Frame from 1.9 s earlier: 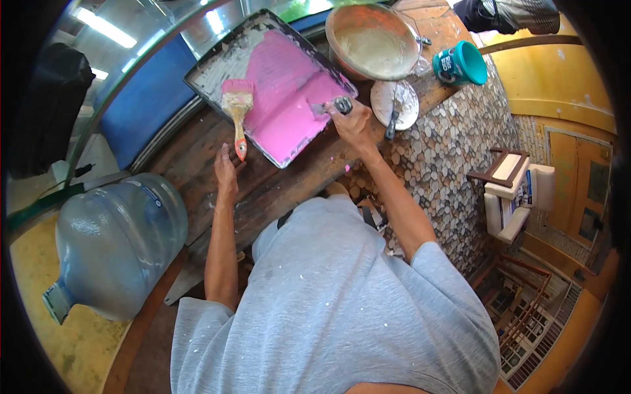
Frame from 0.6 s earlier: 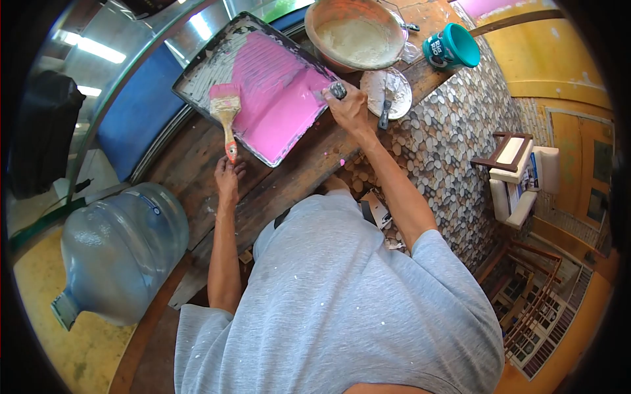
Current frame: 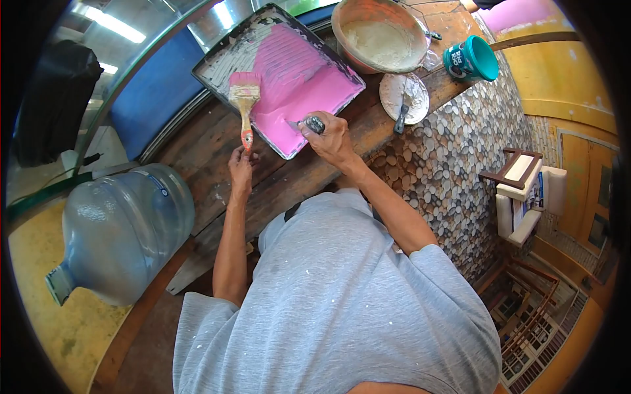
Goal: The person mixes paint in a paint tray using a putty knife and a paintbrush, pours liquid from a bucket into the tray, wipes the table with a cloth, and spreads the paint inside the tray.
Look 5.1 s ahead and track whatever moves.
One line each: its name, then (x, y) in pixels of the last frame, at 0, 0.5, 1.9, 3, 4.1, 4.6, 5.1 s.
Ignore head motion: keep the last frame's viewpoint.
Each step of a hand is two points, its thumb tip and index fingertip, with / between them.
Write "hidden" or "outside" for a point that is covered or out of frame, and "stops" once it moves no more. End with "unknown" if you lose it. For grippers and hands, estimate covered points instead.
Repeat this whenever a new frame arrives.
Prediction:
black-handled putty knife with pink paint: (306, 124) (344, 95) hidden hidden hidden hidden hidden
left hand: (248, 150)/(250, 147) (243, 160)/(244, 153) (445, 181)/(441, 181) (502, 228)/(500, 227) (452, 319)/(453, 319) (431, 335)/(430, 335) (408, 334)/(408, 334)
right hand: (304, 125)/(310, 119) (357, 92)/(358, 96) (464, 223)/(460, 221) (438, 238)/(434, 237) (414, 286)/(413, 283) (368, 293)/(368, 289) (344, 273)/(341, 268)

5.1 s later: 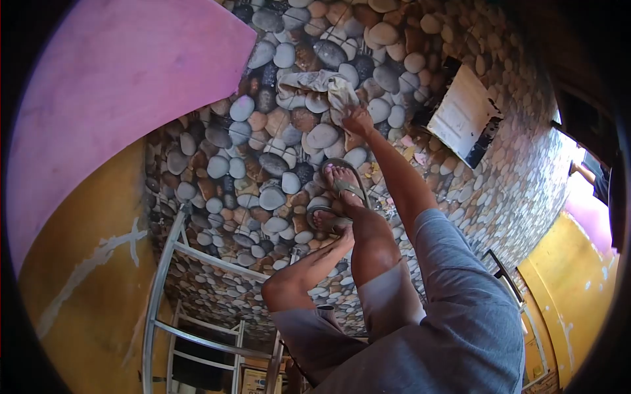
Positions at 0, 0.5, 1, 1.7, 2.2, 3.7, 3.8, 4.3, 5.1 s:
stained white cloth: (330, 91) (453, 126) hidden hidden hidden hidden hidden hidden hidden
left hand: (299, 357)/(298, 356) (254, 355)/(240, 345) unknown
right hand: (344, 118)/(349, 107) (439, 152)/(437, 137) unknown

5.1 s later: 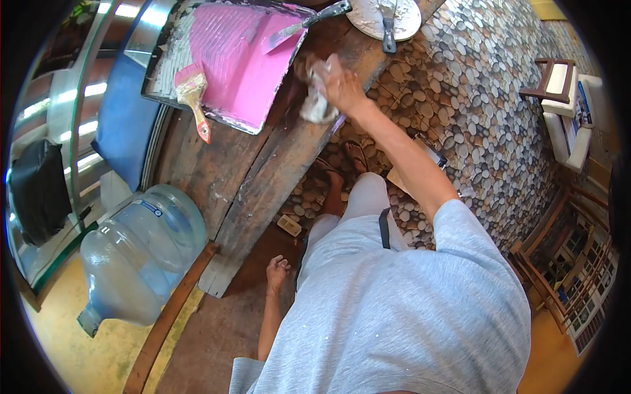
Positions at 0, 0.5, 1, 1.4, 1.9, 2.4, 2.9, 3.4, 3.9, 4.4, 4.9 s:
black paint tray with pink paint: (227, 60) (227, 60) (227, 60) (227, 60) (227, 60) (227, 60) (227, 60) (227, 60) (227, 60) (219, 56) (218, 75)
black-handled putty knife with pink paint: (305, 25) (305, 25) (305, 25) (305, 25) (305, 25) (305, 25) (305, 25) (305, 25) (305, 22) (285, 18) (284, 27)
wooden paintbrush with red tip: (194, 98) (194, 98) (194, 98) (194, 98) (194, 98) (194, 98) (194, 98) (194, 98) (194, 98) (194, 100) (209, 121)
stained white cloth: (317, 94) (305, 95) (333, 81) (354, 92) (342, 120) (334, 148) (306, 111) (298, 118) stops
left hand: (285, 260)/(283, 256) (282, 257)/(280, 252) (283, 263)/(281, 257) (278, 261)/(277, 256) (279, 262)/(277, 256) (279, 257)/(278, 251) (280, 266)/(277, 260) (273, 241)/(279, 241) (174, 115)/(186, 110) (206, 103)/(206, 100) (223, 119)/(222, 117)
right hand: (315, 82)/(317, 68) (309, 70)/(313, 72) (345, 74)/(349, 68) (356, 97)/(363, 87) (359, 115)/(364, 108) (346, 137)/(347, 128) (304, 113)/(302, 102) (296, 90)/(325, 55) (312, 12)/(319, 20) (276, 11)/(284, 8) (273, 24)/(283, 23)

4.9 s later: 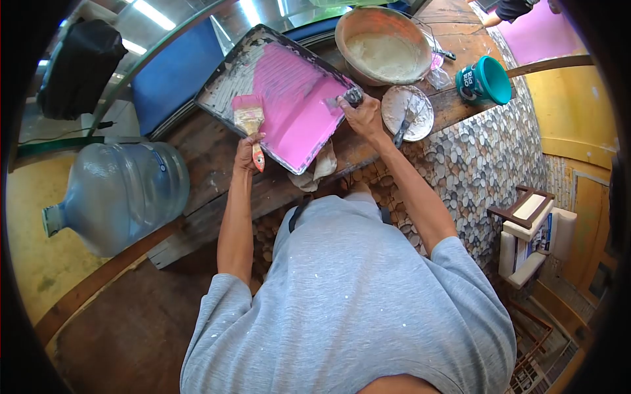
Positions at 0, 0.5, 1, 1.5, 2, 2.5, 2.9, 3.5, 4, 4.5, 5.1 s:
black paint tray with pink paint: (276, 98) (261, 113) (250, 121) (252, 119) (252, 119) (250, 118) (252, 118) (253, 119) (251, 117) (250, 114) (251, 112)
black-handled putty knife with pink paint: (343, 100) (322, 103) (313, 93) (320, 101) (320, 88) (319, 88) (318, 99) (311, 118) (306, 128) (298, 135) (297, 147)
wooden paintbrush with red tip: (251, 127) (242, 149) (241, 157) (241, 157) (241, 157) (241, 158) (241, 157) (242, 156) (243, 158) (238, 152) (238, 150)
left hand: (263, 133)/(263, 131) (256, 155)/(254, 156) (254, 165)/(255, 162) (253, 165)/(256, 160) (254, 166)/(258, 160) (258, 163)/(258, 161) (257, 164)/(258, 161) (259, 165)/(258, 161) (259, 165)/(255, 160) (255, 160)/(251, 152) (255, 160)/(252, 154)
right hand: (341, 100)/(346, 101) (318, 102)/(324, 101) (308, 96)/(314, 95) (314, 102)/(318, 99) (314, 91)/(317, 88) (312, 91)/(318, 90) (312, 102)/(319, 102) (302, 122)/(313, 122) (299, 129)/(305, 127) (289, 139)/(297, 134) (289, 152)/(295, 150)

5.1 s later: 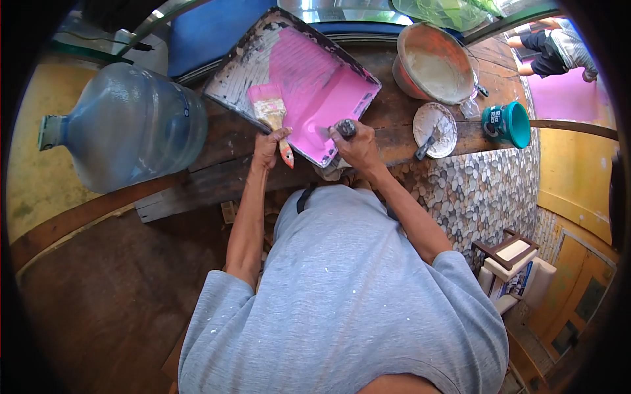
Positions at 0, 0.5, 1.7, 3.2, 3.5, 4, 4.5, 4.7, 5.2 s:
black paint tray with pink paint: (293, 85) (293, 79) (302, 72) (322, 54) (321, 53) (330, 53) stops
black-handled putty knife with pink paint: (336, 130) (325, 131) (353, 106) (374, 88) (375, 85) (353, 98) (350, 103) (335, 78) (341, 79)
wooden paintbrush with red tip: (273, 117) (268, 108) (270, 88) (285, 55) (285, 53) (283, 53) (335, 85) (350, 91) (358, 95)
left hand: (289, 131)/(286, 125) (283, 121)/(280, 114) (276, 101)/(268, 99) (288, 66)/(286, 63) (287, 65)/(276, 67) (285, 70)/(273, 84) (337, 114)/(338, 122) (352, 125)/(348, 125) (340, 117)/(347, 120)
right hand: (335, 132)/(340, 131) (320, 131)/(327, 128) (349, 105)/(355, 108) (372, 88)/(377, 91) (374, 85)/(381, 82) (352, 111)/(353, 99) (352, 123)/(346, 113) (350, 114)/(339, 117) (360, 111)/(346, 110)

